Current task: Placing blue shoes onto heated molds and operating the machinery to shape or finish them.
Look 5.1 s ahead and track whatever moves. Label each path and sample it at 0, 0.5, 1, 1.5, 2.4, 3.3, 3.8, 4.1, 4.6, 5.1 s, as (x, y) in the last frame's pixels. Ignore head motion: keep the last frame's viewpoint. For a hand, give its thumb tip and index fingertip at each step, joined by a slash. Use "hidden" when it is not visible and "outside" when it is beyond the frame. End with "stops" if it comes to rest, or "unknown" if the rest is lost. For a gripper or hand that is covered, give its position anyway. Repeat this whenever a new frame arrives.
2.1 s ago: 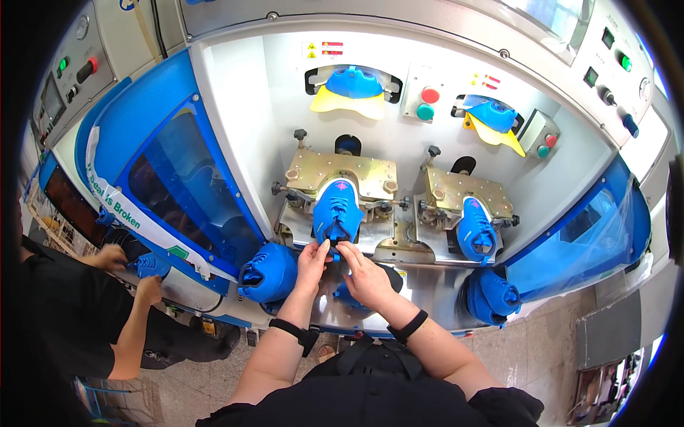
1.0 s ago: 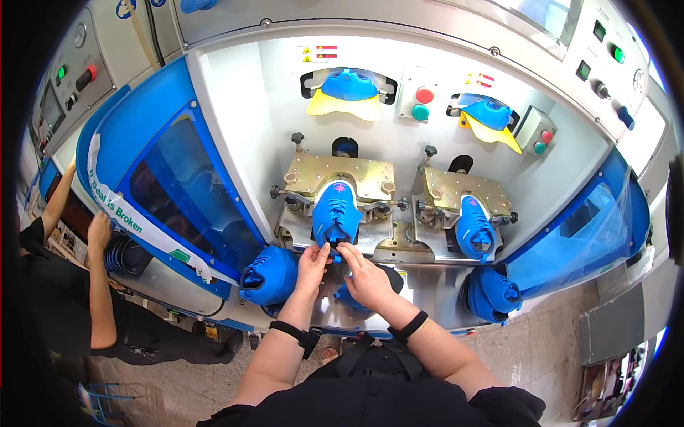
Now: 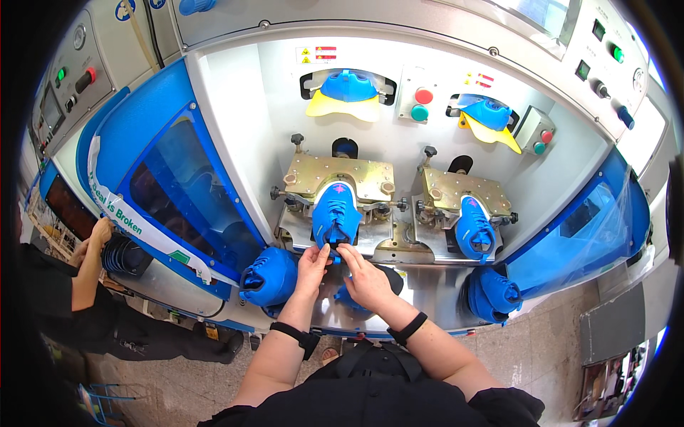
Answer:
blue shoe upper: (336, 215) (336, 215) (336, 214) (336, 214) (261, 264) (267, 274) stops
blue shoe upper: (348, 86) (348, 86) (348, 86) (348, 86) (348, 86) (348, 86) (364, 85) (341, 119) (327, 238) (332, 208)
left hand: (328, 244)/(326, 248) (327, 244)/(326, 249) (327, 244)/(327, 247) (328, 244)/(326, 248) (280, 316)/(282, 317) (283, 310)/(268, 318) (347, 298)/(331, 302) (347, 278)/(340, 281) (319, 272)/(336, 269) (321, 235)/(334, 236)

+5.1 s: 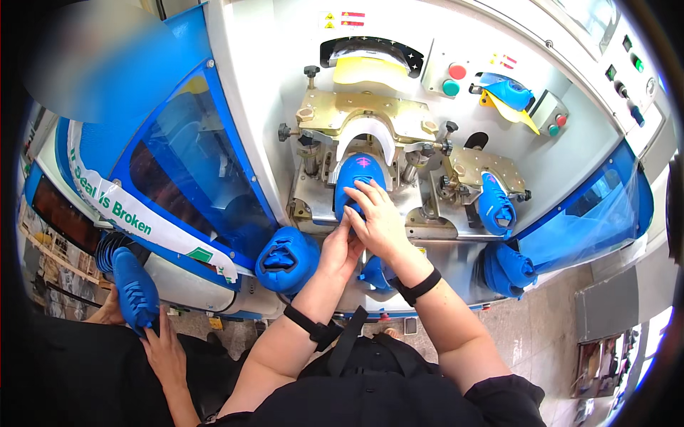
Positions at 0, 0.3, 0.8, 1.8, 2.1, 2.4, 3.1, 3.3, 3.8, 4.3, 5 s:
blue shoe upper: (376, 273) (376, 273) (376, 273) (376, 273) (388, 265) (415, 261) (414, 245) (414, 249) (395, 261) (360, 313) (354, 275)
blue shoe upper: (495, 205) (495, 205) (495, 205) (495, 205) (495, 205) (495, 205) (487, 260) (483, 258) (439, 267) (393, 298) (282, 257)
left hand: (342, 212)/(355, 214) (343, 209)/(355, 213) (339, 209)/(352, 213) (328, 221)/(346, 227) (328, 261)/(341, 274) (384, 265)/(402, 266) (396, 258)/(395, 238) (398, 260)/(396, 243) (383, 273)/(380, 254) (352, 287)/(352, 278) (348, 275)/(349, 260)
right hand: (348, 211)/(350, 189) (347, 208)/(349, 189) (344, 209)/(348, 188) (376, 224)/(383, 214) (379, 275)/(381, 277) (431, 301)/(413, 286) (465, 293)/(469, 274) (456, 293)/(456, 284) (444, 305)/(446, 294) (428, 334)/(429, 305) (329, 290)/(334, 262)

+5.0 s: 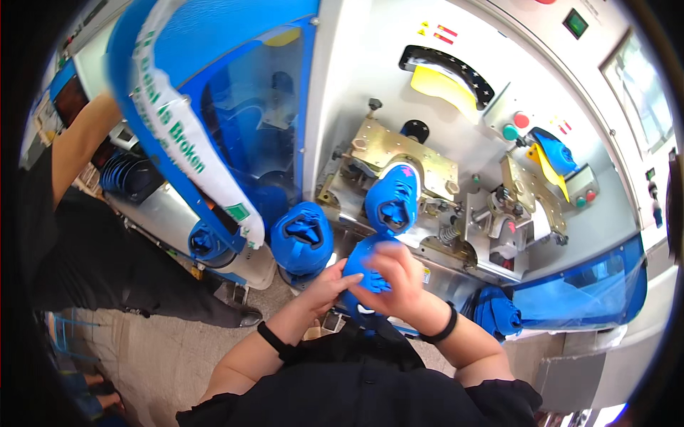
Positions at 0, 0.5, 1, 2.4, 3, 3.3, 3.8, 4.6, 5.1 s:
blue shoe upper: (367, 275) (391, 282) (458, 98) (459, 81) stops
blue shoe upper: (554, 151) (554, 151) (554, 151) (558, 228) (510, 244) (509, 243) (505, 239) stops
left hand: (362, 273)/(366, 260) (364, 264)/(374, 260) (350, 283)/(356, 287) (420, 306)/(419, 310) (500, 256)/(488, 260) (496, 254)/(481, 258) (490, 252)/(479, 256) (492, 254)/(477, 259) (493, 260)/(476, 243)
right hand: (350, 284)/(367, 259) (385, 326)/(389, 309) (473, 114)/(476, 103) (544, 257)/(550, 256) (500, 273)/(505, 267) (507, 269)/(518, 259) (498, 256)/(506, 241) (498, 254)/(505, 239) (498, 252)/(501, 238)

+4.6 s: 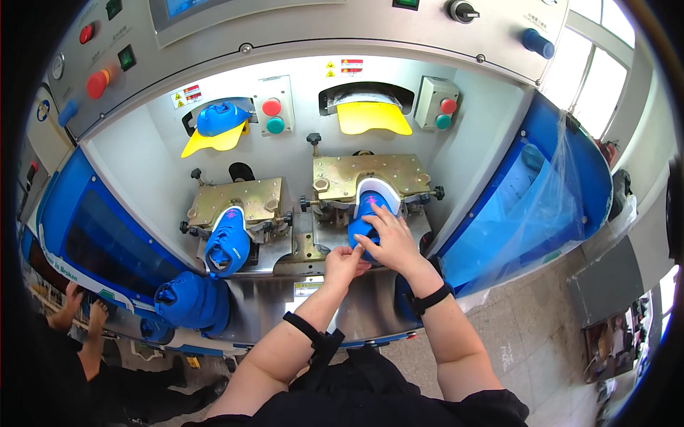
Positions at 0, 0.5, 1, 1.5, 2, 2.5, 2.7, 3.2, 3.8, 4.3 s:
left hand: (362, 241)/(358, 251) (366, 246)/(346, 237) (365, 263)/(350, 246) (181, 332)/(176, 330) (225, 302)/(212, 289) (258, 296)/(242, 267) stops
right hand: (360, 238)/(368, 218) (365, 235)/(367, 218) (366, 240)/(367, 216) (376, 236)/(377, 213) (375, 243)/(381, 222) (370, 278)/(376, 249) stops

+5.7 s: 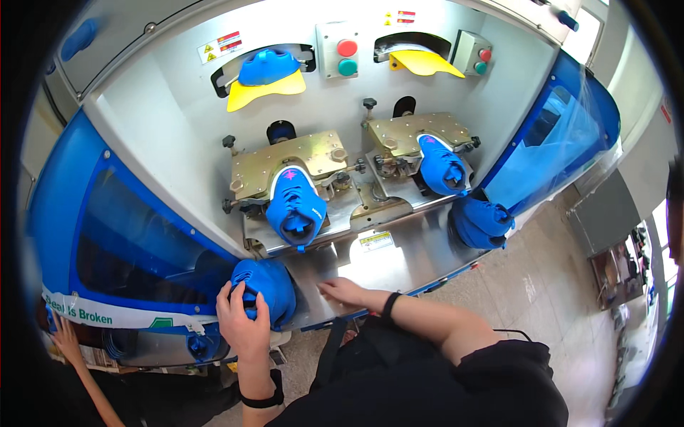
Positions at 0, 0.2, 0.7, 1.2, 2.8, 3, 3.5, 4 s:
blue shoe upper: (295, 207) (295, 207) (295, 207) (295, 207) (295, 207) (295, 207) (300, 281) (434, 244)
stack of blue shoe uppers: (263, 292) (263, 292) (278, 297) (322, 292) (330, 338) (326, 365) (324, 378) (392, 305)
left hand: (259, 298)/(242, 285) (260, 305)/(243, 290) (270, 317)/(258, 306) (282, 302)/(290, 301) (301, 304)/(303, 308) (303, 317)/(306, 318) (332, 288)/(325, 289) (437, 253)/(415, 262)
right hand: (317, 284)/(318, 288) (290, 272)/(291, 286) (288, 276)/(284, 292) (339, 268)/(329, 282) (345, 312)/(336, 312) (348, 339)/(331, 336) (322, 289)/(324, 285) (448, 243)/(438, 246)

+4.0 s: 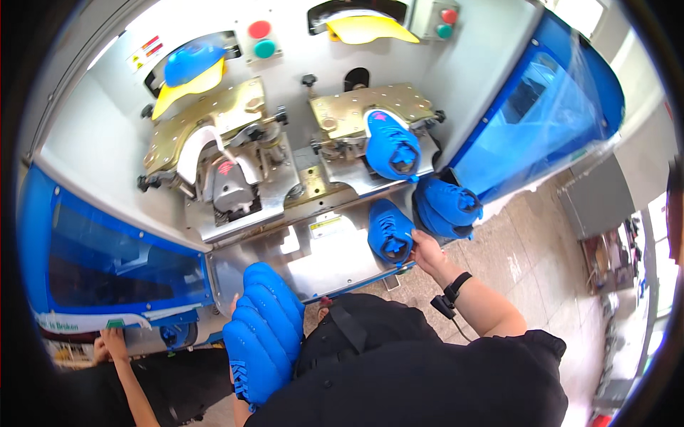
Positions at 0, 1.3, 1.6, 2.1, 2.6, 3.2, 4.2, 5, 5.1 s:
blue shoe upper: (390, 232) (454, 197) (458, 202) stops
blue shoe upper: (193, 62) (193, 62) (193, 62) (185, 60) (245, 214) (236, 197) stops
stack of blue shoe uppers: (263, 333) (319, 311) (260, 322) (232, 340) (230, 335) (214, 331) (215, 331) (210, 327) (209, 328)
left hand: (302, 290)/(293, 289) (283, 264)/(289, 273) (226, 281)/(238, 284) (200, 309)/(222, 296) (206, 297)/(222, 289) (207, 297)/(218, 284) (203, 298)/(217, 286) (200, 302)/(204, 284) (200, 304)/(202, 285)
right hand: (410, 229)/(401, 231) (472, 195)/(476, 190) (486, 186)/(493, 174) (183, 57)/(195, 41) (256, 263)/(260, 247) (232, 244)/(243, 233) stops

